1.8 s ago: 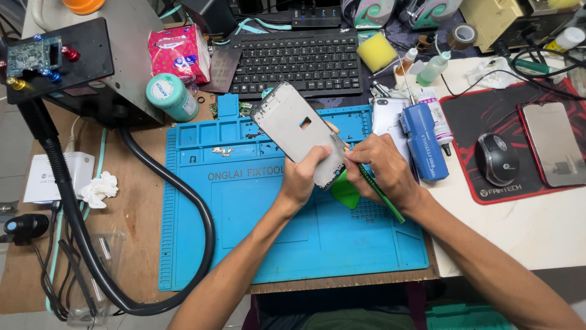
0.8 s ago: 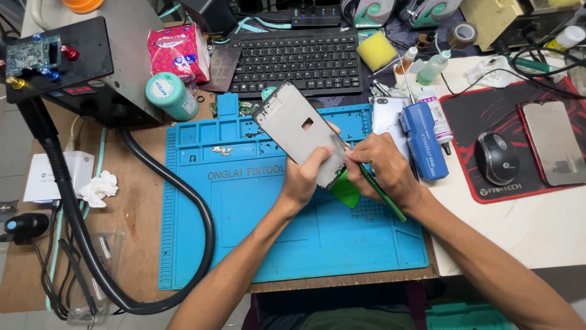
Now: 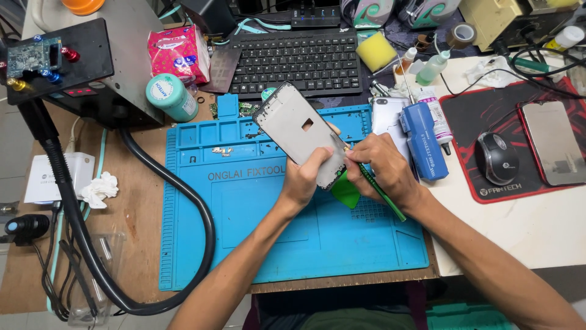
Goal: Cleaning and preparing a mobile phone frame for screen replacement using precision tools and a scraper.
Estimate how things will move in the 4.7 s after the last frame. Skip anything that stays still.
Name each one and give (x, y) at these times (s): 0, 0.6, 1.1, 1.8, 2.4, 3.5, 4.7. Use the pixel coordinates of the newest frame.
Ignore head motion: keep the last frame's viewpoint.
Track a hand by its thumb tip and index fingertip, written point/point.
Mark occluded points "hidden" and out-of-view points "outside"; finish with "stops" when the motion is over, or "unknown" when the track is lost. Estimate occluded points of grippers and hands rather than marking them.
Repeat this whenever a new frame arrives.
grey phone frame: (300, 135) (300, 136) (311, 140) (310, 141) (310, 140) (308, 138) (310, 133)
left hand: (345, 144)/(341, 131) (341, 145)/(337, 130) (347, 152)/(346, 139) (347, 153)/(346, 138) (344, 153)/(343, 143) (342, 143)/(342, 138) (342, 148)/(341, 121)
right hand: (346, 158)/(350, 158) (346, 157)/(350, 157) (347, 155)/(351, 154) (346, 155)/(351, 152) (347, 153)/(349, 149) (346, 152)/(348, 146) (347, 149)/(350, 145)

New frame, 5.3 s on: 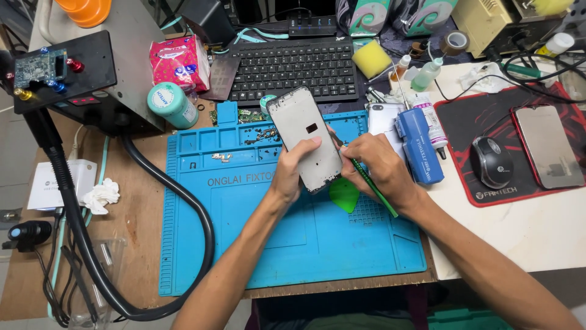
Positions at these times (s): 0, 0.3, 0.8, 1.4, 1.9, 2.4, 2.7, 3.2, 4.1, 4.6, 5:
grey phone frame: (305, 139) (312, 145) (320, 150) (309, 143) (309, 143) (310, 143) (311, 146) (318, 150) stops
left hand: (327, 137)/(330, 124) (341, 142)/(334, 133) (350, 149)/(343, 139) (337, 144)/(333, 133) (334, 144)/(334, 130) (328, 146)/(332, 131) (330, 148)/(333, 132) (343, 151)/(341, 139) (349, 151)/(341, 142) (334, 146)/(335, 123) (344, 147)/(341, 131)

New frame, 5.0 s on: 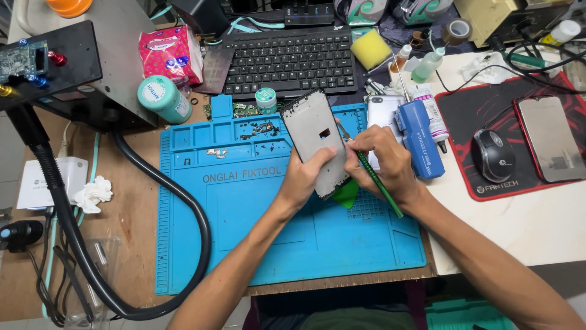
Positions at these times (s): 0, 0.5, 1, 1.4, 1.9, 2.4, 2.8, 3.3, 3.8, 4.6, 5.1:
grey phone frame: (317, 144) (314, 143) (314, 143) (312, 139) (300, 143) (286, 141) (291, 147) (278, 145) (280, 146) (288, 150) (297, 154)
green-handled scraper knife: (371, 172) (371, 174) (370, 174) (368, 175) (353, 168) (339, 165) (341, 165) (336, 176) (336, 175) (335, 172) (335, 165)
left hand: (343, 143)/(340, 126) (346, 142)/(342, 127) (337, 143)/(339, 117) (339, 137)/(337, 118) (328, 133)/(323, 126) (304, 131)/(303, 129) (310, 144)/(307, 141) (305, 131)/(305, 128) (302, 133)/(303, 132) (309, 139)/(310, 136) (314, 149)/(317, 147)
right hand: (350, 145)/(351, 147) (348, 148)/(351, 150) (348, 149)/(350, 151) (344, 148)/(347, 152) (332, 148)/(333, 151) (317, 147)/(320, 153) (319, 144)/(323, 150) (313, 156)/(316, 157) (314, 151)/(314, 150) (312, 148)/(317, 148) (313, 144)/(318, 143)

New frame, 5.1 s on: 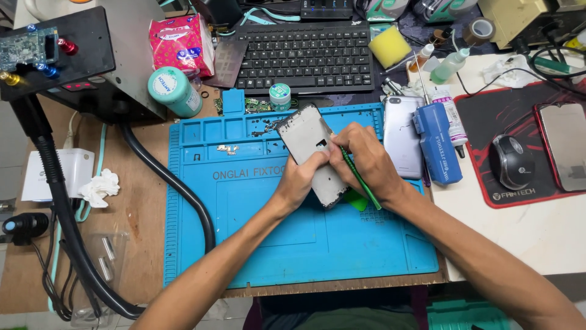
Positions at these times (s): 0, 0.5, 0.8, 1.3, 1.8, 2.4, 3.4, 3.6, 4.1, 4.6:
grey phone frame: (313, 154) (308, 151) (305, 149) (320, 160) (322, 159) (324, 164) (320, 168) (319, 170) (323, 173) (328, 178)
green-handled scraper knife: (353, 167) (355, 173) (353, 172) (356, 165) (361, 167) (370, 162) (380, 161) (387, 156) (397, 150) (390, 155)
left hand: (331, 149)/(334, 147) (331, 139)/(332, 137) (328, 139)/(329, 136) (337, 156)/(339, 155) (340, 158)/(340, 156) (351, 167)/(354, 162) (349, 177)/(351, 168) (347, 179)/(351, 169) (352, 184)/(356, 172) (354, 198)/(358, 188)
right hand: (330, 144)/(336, 143) (332, 150)/(337, 149) (329, 149)/(335, 150) (336, 139)/(341, 141) (337, 142)/(343, 142) (343, 139)/(347, 142) (352, 143)/(355, 146) (355, 142)/(357, 144) (362, 144)/(363, 140) (354, 147)/(357, 144)

